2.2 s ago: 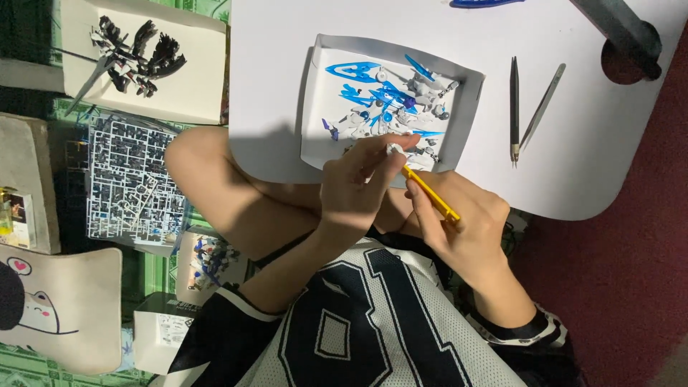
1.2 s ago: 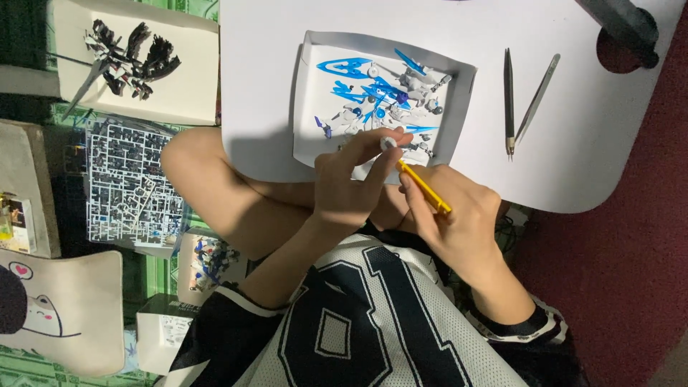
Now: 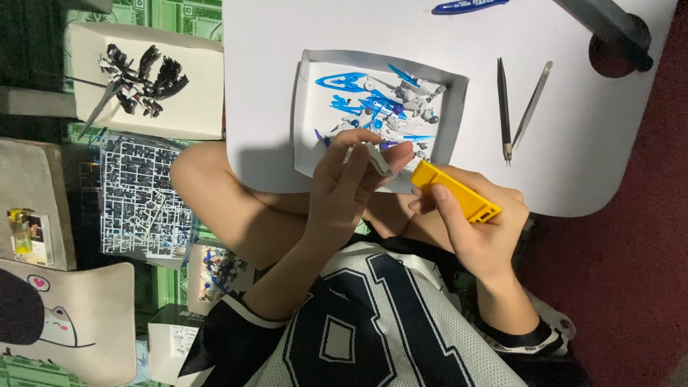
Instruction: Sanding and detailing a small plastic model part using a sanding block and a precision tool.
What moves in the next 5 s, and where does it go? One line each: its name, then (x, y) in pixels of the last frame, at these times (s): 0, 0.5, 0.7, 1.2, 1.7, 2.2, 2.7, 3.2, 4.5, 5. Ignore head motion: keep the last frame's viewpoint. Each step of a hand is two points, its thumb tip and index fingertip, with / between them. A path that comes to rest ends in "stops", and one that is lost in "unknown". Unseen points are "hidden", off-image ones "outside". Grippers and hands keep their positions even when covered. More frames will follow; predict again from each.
small white and gray model part: (375, 157) (383, 177) (386, 187) (387, 199) (385, 209) (398, 224) (414, 233) (413, 234) (387, 220) (386, 221)
flat yellow plastic tool: (456, 192) (462, 217) (461, 222) (458, 213) (433, 252) (408, 250) (432, 263) (434, 267) (416, 164) (416, 162)
left hand: (358, 144)/(376, 137) (366, 176)/(375, 162) (366, 186)/(376, 169) (359, 197)/(373, 178) (354, 214)/(369, 200) (385, 225)/(392, 203) (397, 235)/(402, 231) (403, 241)/(403, 226) (388, 229)/(378, 211) (388, 230)/(381, 210)
right hand: (436, 183)/(426, 179) (433, 208)/(426, 198) (430, 213)/(426, 203) (452, 206)/(438, 200) (425, 218)/(422, 199) (418, 221)/(410, 223) (428, 240)/(435, 230) (432, 241)/(427, 234) (418, 162)/(416, 147) (420, 163)/(414, 147)

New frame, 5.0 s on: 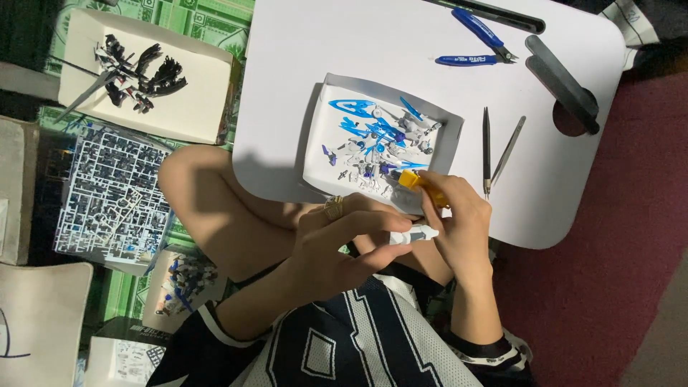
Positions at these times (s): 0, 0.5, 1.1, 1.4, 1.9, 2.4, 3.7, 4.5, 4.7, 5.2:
small white and gray model part: (413, 234) (409, 235) (397, 227) (392, 214) (395, 217) (401, 207) (396, 221) (403, 230) stops
flat yellow plastic tool: (424, 186) (420, 184) (450, 212) (461, 239) (463, 247) (460, 232) (412, 173) stops
silver metal tweezers: (507, 151) (507, 151) (507, 151) (507, 151) (507, 151) (507, 151) (547, 216) (508, 266) (504, 261) (491, 255)
left hand: (411, 242)/(411, 224) (407, 244)/(409, 220) (391, 230)/(397, 205) (388, 227)/(400, 201) (377, 215)/(401, 206) (383, 210)/(400, 191) (386, 235)/(405, 217) (401, 246)/(409, 222) (402, 245)/(410, 222) (400, 235)/(410, 219)
right hand: (423, 187)/(420, 172) (420, 188)/(416, 174) (446, 211)/(453, 192) (460, 247)/(468, 228) (456, 250)/(468, 210) (457, 236)/(475, 200) (534, 219)/(546, 203) (503, 252)/(524, 256) (497, 245)/(517, 251) (452, 236)/(443, 237)

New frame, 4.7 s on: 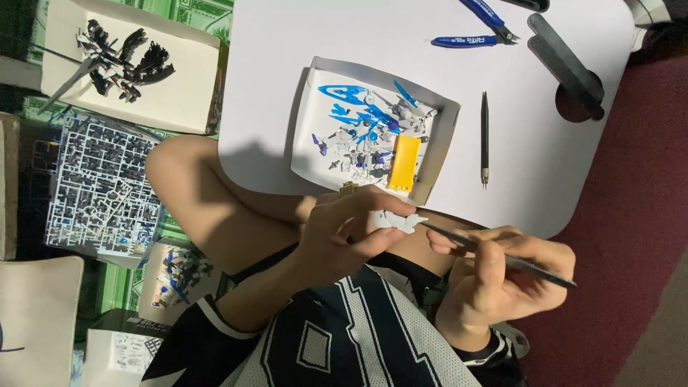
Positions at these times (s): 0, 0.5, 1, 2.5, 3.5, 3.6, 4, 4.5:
small white and gray model part: (397, 221) (396, 224) (392, 219) (400, 236) (415, 252) (415, 252) (415, 245) (408, 228)
silver metal tweezers: (500, 255) (487, 248) (483, 262) (511, 281) (510, 286) (507, 283) (508, 278) (461, 166)
left hand: (394, 238)/(403, 214) (392, 228)/(402, 211) (394, 233)/(403, 208) (397, 249)/(397, 232) (400, 258)/(407, 257) (397, 255)/(407, 254) (399, 251)/(410, 251) (387, 234)/(409, 235)
right hand: (493, 238)/(513, 244) (447, 229)/(437, 230) (444, 233)/(426, 228) (468, 262)/(456, 250) (459, 268)/(440, 256) (459, 270)/(441, 256) (471, 266)/(456, 247) (470, 155)/(458, 131)

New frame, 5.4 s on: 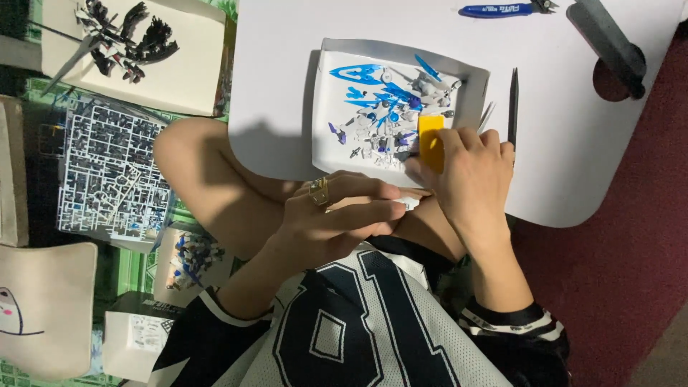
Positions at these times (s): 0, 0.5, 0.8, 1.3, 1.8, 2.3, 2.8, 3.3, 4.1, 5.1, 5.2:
small white and gray model part: (407, 202) (391, 190) (379, 182) (380, 182) (393, 210) (399, 203) (403, 208) (415, 219) (413, 205) stops
flat yellow plastic tool: (431, 141) (424, 142) (426, 138) (459, 196) (493, 238) (465, 244) (475, 251) (511, 243) (488, 256) stops
left hand: (392, 220)/(403, 212) (360, 203)/(389, 192) (368, 183)/(383, 164) (385, 188)/(391, 162) (398, 225)/(404, 201) (402, 216)/(408, 193) (404, 225)/(414, 196) (418, 237)/(420, 208) (416, 220)/(420, 193) (416, 218)/(430, 197) (416, 219)/(430, 198)
right hand: (416, 164)/(439, 138) (427, 139)/(443, 128) (429, 146)/(435, 133) (440, 201)/(445, 197) (462, 240)/(464, 222) (438, 235)/(444, 215) (453, 237)/(452, 238) (489, 243)/(492, 221) (463, 245)/(472, 231) stops

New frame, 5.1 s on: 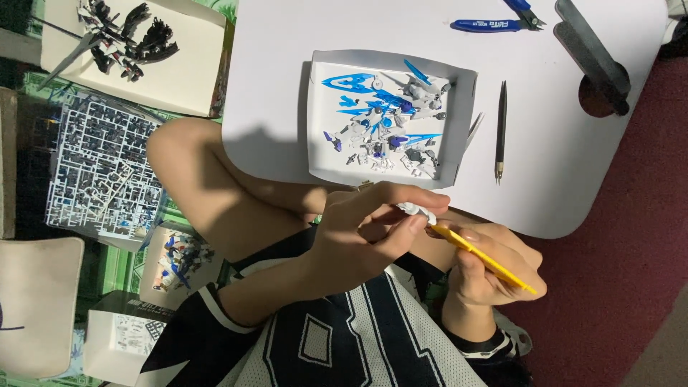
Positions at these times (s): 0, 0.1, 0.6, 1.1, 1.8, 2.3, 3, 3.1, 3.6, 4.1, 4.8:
small white and gray model part: (417, 212) (417, 212) (418, 215) (415, 214) (370, 173) (369, 160) (382, 173) (387, 176) (407, 186) (411, 191) (417, 191)
flat yellow plastic tool: (484, 259) (484, 261) (480, 264) (470, 255) (448, 183) (449, 129) stops
silver metal tweezers: (473, 132) (473, 132) (473, 132) (473, 132) (473, 132) (473, 132) (521, 146) (540, 150) (439, 201) (441, 201) (428, 201)
left hand: (418, 224)/(433, 204) (417, 225)/(433, 205) (416, 224)/(433, 205) (405, 223)/(429, 196) (375, 172)/(380, 158) (358, 172)/(362, 146) (368, 176)/(390, 147) (374, 186)/(394, 155) (398, 188)/(411, 169) (400, 197)/(411, 172) (411, 203)/(422, 170)
right hand: (462, 251)/(471, 235) (460, 252)/(472, 237) (453, 254)/(466, 239) (442, 243)/(455, 229) (434, 175)/(449, 160) (511, 134)/(500, 131) (529, 132)/(525, 124) (539, 140)/(533, 132) (451, 215)/(449, 199) (452, 220)/(445, 198) (447, 222)/(439, 181)

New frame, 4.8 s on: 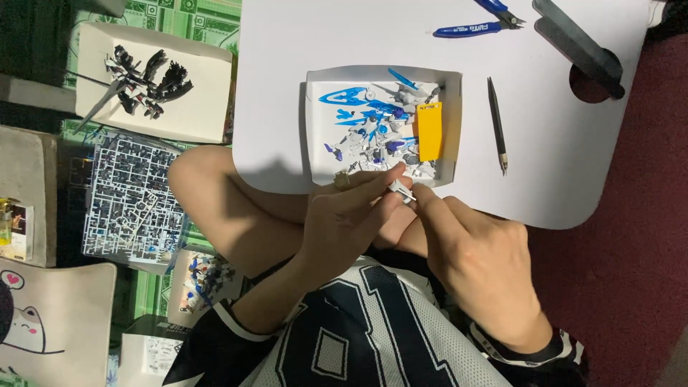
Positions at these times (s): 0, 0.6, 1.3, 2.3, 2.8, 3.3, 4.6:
small white and gray model part: (401, 190) (398, 181) (395, 179) (397, 189) (395, 184) (362, 162) (387, 182)
flat yellow plastic tool: (429, 131) (429, 131) (429, 131) (429, 131) (429, 131) (429, 131) (438, 216)
silver metal tweezers: (415, 200) (410, 194) (408, 191) (433, 222) (439, 205) (470, 139) (480, 174)
left hand: (396, 202)/(404, 170) (398, 197)/(396, 161) (390, 193)/(395, 163) (387, 199)/(383, 171) (387, 194)/(384, 169) (354, 168)/(357, 146) (383, 188)/(392, 162)
right hand: (436, 218)/(423, 179) (426, 210)/(423, 165) (421, 205)/(413, 166) (430, 225)/(429, 212) (437, 221)/(435, 204) (475, 144)/(486, 139) (451, 212)/(425, 188)

